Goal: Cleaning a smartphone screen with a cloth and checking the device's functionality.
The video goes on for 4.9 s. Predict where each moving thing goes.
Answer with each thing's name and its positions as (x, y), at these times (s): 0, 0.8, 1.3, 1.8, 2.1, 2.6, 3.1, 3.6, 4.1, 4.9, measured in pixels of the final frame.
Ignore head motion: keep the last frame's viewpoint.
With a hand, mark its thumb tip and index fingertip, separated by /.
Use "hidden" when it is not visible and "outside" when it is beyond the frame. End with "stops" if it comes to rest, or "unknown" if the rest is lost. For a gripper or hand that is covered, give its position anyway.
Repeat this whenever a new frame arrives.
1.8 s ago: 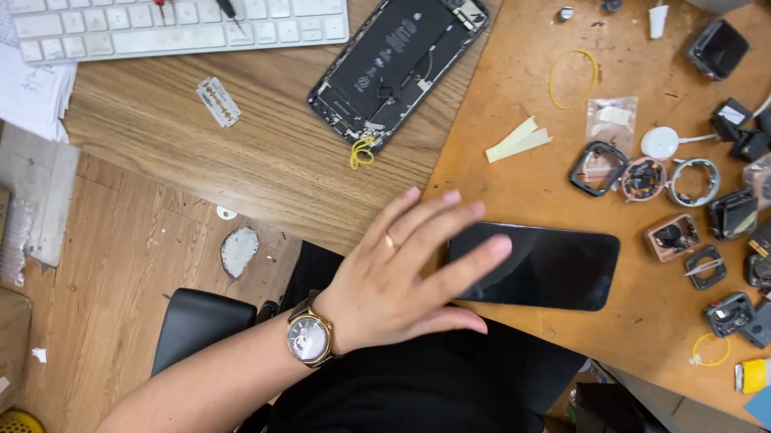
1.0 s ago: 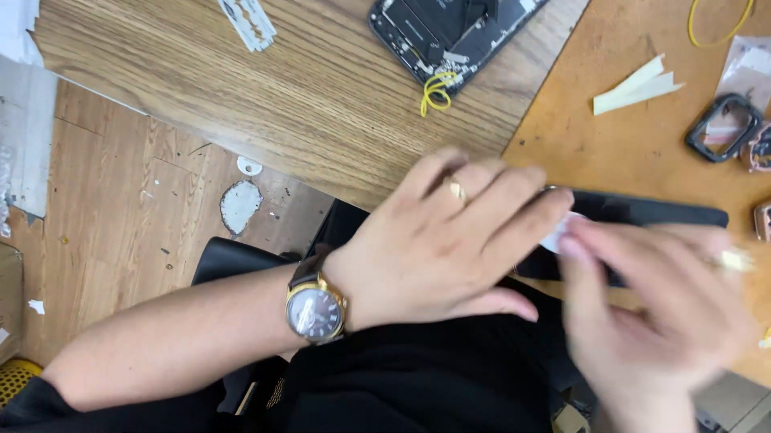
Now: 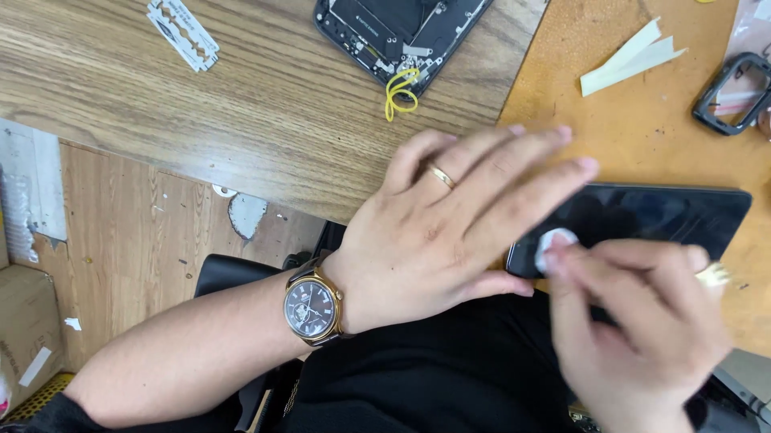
black smartphone with graphite back: (626, 233) (639, 228) (650, 232) (635, 241) (631, 233) (643, 231) stops
small white cleaning cloth: (553, 249) (558, 248) (637, 207) (710, 246) (538, 216) (673, 196) (592, 249) (586, 241) (681, 236) (689, 228)
left hand: (554, 291)/(573, 173) (549, 281)/(575, 175) (548, 287)/(577, 174) (523, 295)/(566, 176) (525, 281)/(553, 169) (535, 288)/(566, 169) (531, 285)/(561, 165) (534, 287)/(557, 170) (533, 291)/(568, 169) (531, 286)/(565, 169)
right hand: (557, 230)/(557, 249) (564, 237)/(564, 249) (640, 194)/(652, 202) (726, 240)/(723, 244) (571, 212)/(537, 209) (679, 184)/(692, 188) (602, 229)/(620, 259) (604, 228)/(593, 235) (689, 226)/(704, 233) (689, 218)/(701, 225)

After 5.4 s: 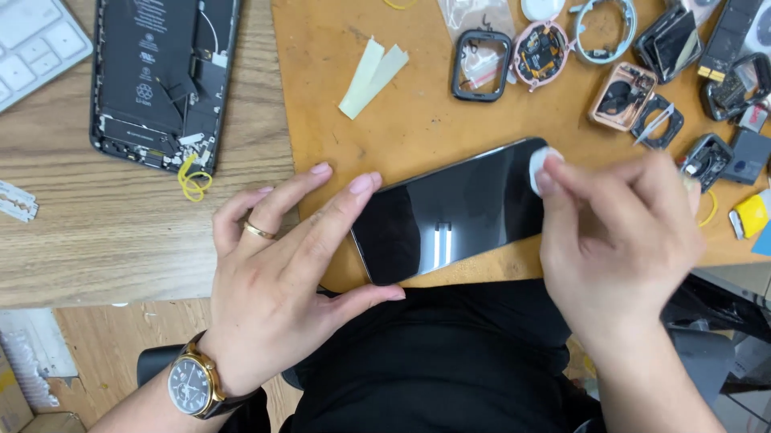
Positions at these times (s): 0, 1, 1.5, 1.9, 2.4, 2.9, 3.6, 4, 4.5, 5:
black smartphone with graphite back: (458, 212) (448, 217) (453, 218) (453, 221) (458, 224) (455, 226) (460, 217) (455, 223) (460, 220) (395, 182)
small white cleaning cloth: (541, 170) (376, 204) (539, 153) (544, 187) (390, 271) (522, 217) (376, 234) (534, 214) (374, 209) (442, 200)
left hand: (408, 288)/(367, 187) (406, 284)/(359, 185) (407, 293)/(360, 185) (406, 296)/(359, 184) (400, 298)/(369, 188) (401, 305)/(368, 184) (402, 300)/(361, 180) (401, 300)/(360, 178) (396, 300)/(349, 162) (353, 253)/(311, 127)
right hand: (541, 164)/(547, 172) (391, 196)/(370, 233) (541, 141)/(553, 137) (543, 180)/(545, 185) (394, 264)/(378, 269) (523, 211)/(523, 214) (385, 241)/(369, 239) (521, 213)/(521, 217) (392, 217)/(377, 214) (456, 221)/(440, 205)

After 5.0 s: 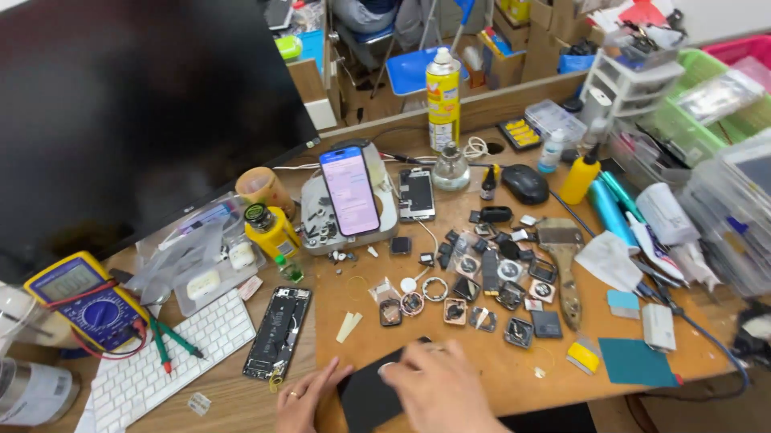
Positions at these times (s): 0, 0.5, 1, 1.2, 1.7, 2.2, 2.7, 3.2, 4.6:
black smartphone with graphite back: (383, 385) (393, 384) (400, 385) (392, 381) (400, 382) (398, 382) (395, 381) (410, 379) outside
small white cleaning cloth: (387, 372) (426, 358) (387, 370) (371, 375) (351, 396) (438, 368) (438, 380) outside outside
left hand: outside/(336, 359) outside/(343, 359) outside/(350, 367) outside/(345, 365) outside/(349, 368) outside/(342, 367) outside/(335, 369) (417, 430)/(399, 344) outside
right hand: (396, 383)/(388, 375) (445, 361)/(426, 356) (353, 401)/(346, 398) (382, 380)/(373, 377) (364, 401)/(356, 397) (448, 370)/(437, 369) (462, 385)/(443, 378) outside outside

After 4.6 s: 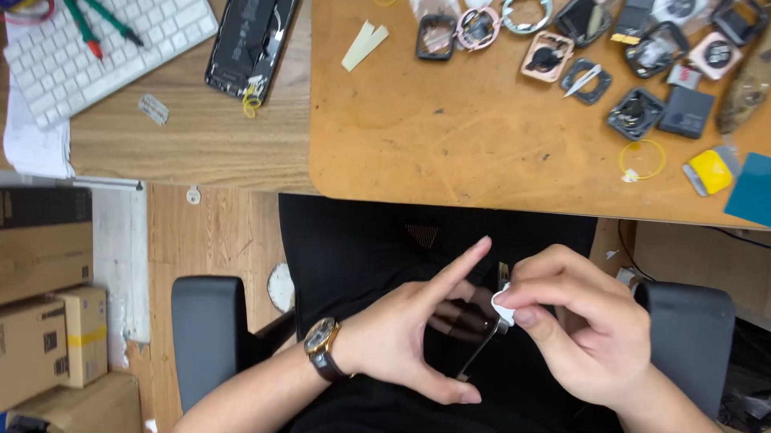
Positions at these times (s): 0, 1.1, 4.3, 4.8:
black smartphone with graphite back: (470, 327) (440, 322) (317, 305) (388, 254)
small white cleaning cloth: (502, 306) (433, 416) hidden (435, 287)
left hand: (470, 402)/(488, 242) (457, 330)/(462, 241) (315, 382)/(330, 198) (348, 246)/(447, 190)
right hand: (518, 308)/(502, 298) (445, 413)/(434, 420) unknown

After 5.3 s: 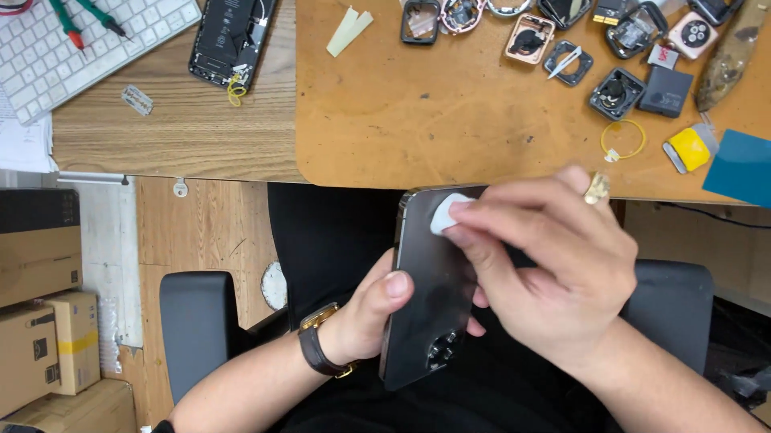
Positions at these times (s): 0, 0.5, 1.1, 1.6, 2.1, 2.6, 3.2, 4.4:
black smartphone with graphite back: (435, 284) (429, 282) (441, 296) (426, 291) (444, 327) (442, 267) (454, 307) (452, 323)
small white cleaning cloth: (448, 213) (442, 256) (459, 299) (447, 303) (493, 272) (399, 379) (491, 285) (491, 289)
left hand: (407, 277)/(480, 259) (396, 264)/(472, 246) (412, 317)/(490, 271) (387, 310)/(491, 256) (453, 353)/(503, 314) (405, 292)/(508, 224) (445, 369)/(508, 265) (481, 368)/(494, 272)
right hand: (452, 223)/(461, 217) (459, 249)/(446, 260) (477, 293)/(462, 299) (455, 293)/(451, 300) (503, 274)/(505, 275) (408, 380)/(391, 382) (498, 282)/(503, 289) (506, 287)/(484, 253)

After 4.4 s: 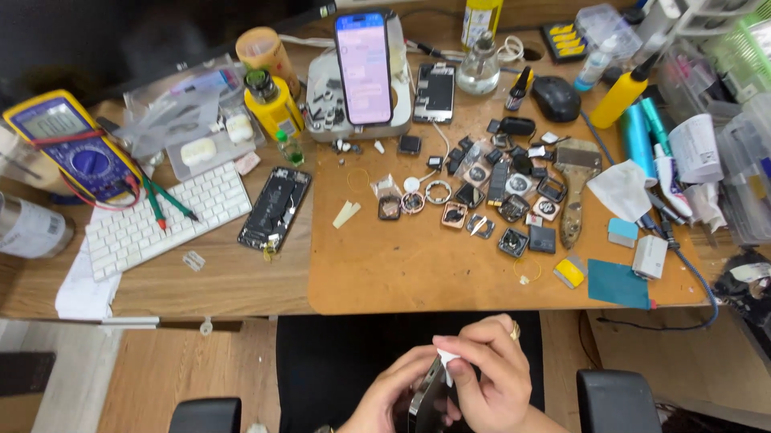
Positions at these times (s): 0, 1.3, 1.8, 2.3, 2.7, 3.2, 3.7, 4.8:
black smartphone with graphite back: (428, 401) outside (419, 410) (421, 396) (407, 401) (390, 403) (411, 391) (408, 401)
small white cleaning cloth: (447, 361) hidden (422, 412) (455, 358) (411, 394) outside outside (436, 425)
left hand: outside/(453, 357) outside/(412, 382) outside (442, 418)/(435, 324) (375, 360)/(425, 337) (407, 401)/(403, 328) (434, 405)/(419, 333) (430, 396)/(414, 335)
right hand: (455, 357)/(439, 337) (431, 422)/(422, 418) (426, 420)/outside (463, 356)/(460, 346) (416, 399)/(404, 392) outside outside (444, 425)/(434, 418)

